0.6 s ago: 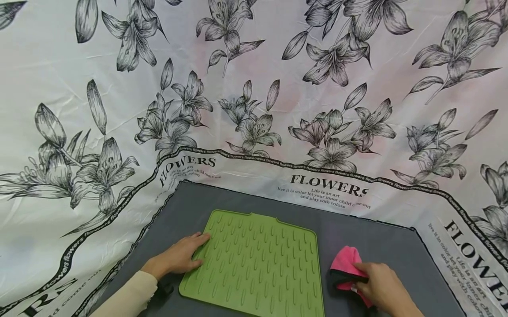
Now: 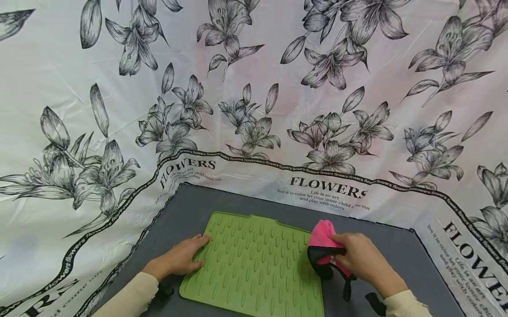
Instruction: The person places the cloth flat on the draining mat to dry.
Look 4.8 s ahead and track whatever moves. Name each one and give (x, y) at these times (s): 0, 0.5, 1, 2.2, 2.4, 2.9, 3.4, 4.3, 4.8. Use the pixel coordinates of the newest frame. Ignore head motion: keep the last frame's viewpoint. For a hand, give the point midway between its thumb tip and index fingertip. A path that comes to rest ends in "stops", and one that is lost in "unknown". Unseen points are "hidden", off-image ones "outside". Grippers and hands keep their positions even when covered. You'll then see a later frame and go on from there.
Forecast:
pink cloth with black trim: (327, 250) (288, 239) (263, 245) (264, 253) (264, 254) (259, 247) (252, 267) (249, 283) (250, 284)
left hand: (212, 249) (212, 249) (212, 249) (257, 244) (259, 249) (240, 235) (227, 259) (233, 253) unknown
right hand: (332, 246) (293, 237) (270, 242) (281, 266) (277, 269) (299, 261) (304, 289) (281, 268) (278, 270)

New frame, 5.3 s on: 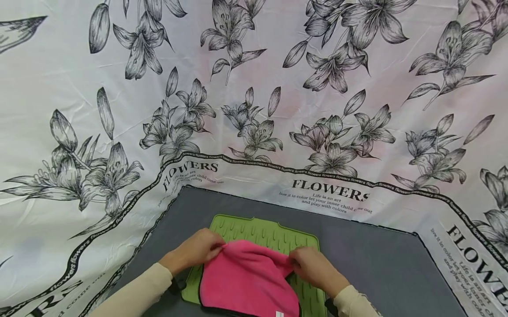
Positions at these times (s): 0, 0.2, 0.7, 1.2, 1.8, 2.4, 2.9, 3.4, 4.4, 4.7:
pink cloth with black trim: (248, 279) (245, 276) (245, 279) (246, 278) (247, 279) (250, 269) (249, 269) (249, 268) (250, 268) (253, 264)
left hand: (230, 248) (227, 246) (231, 259) (238, 242) (244, 249) (242, 233) (238, 244) (236, 230) (236, 229) (237, 222)
right hand: (294, 264) (302, 259) (300, 264) (303, 258) (298, 259) (298, 246) (294, 252) (300, 241) (299, 239) (299, 230)

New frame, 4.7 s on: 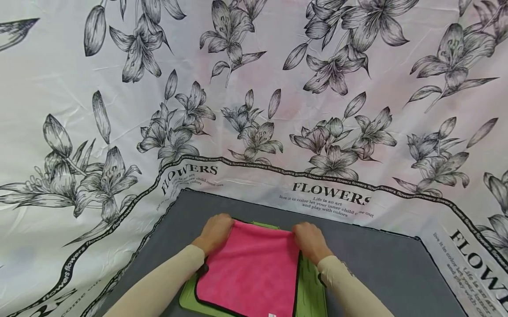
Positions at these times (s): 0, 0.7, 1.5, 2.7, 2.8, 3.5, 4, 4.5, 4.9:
left hand: (236, 226) (238, 231) (227, 241) (208, 294) (210, 292) (211, 301) (220, 272) (225, 245) (229, 230)
right hand: (299, 234) (294, 240) (293, 253) (283, 311) outside outside (295, 288) (306, 255) (306, 243)

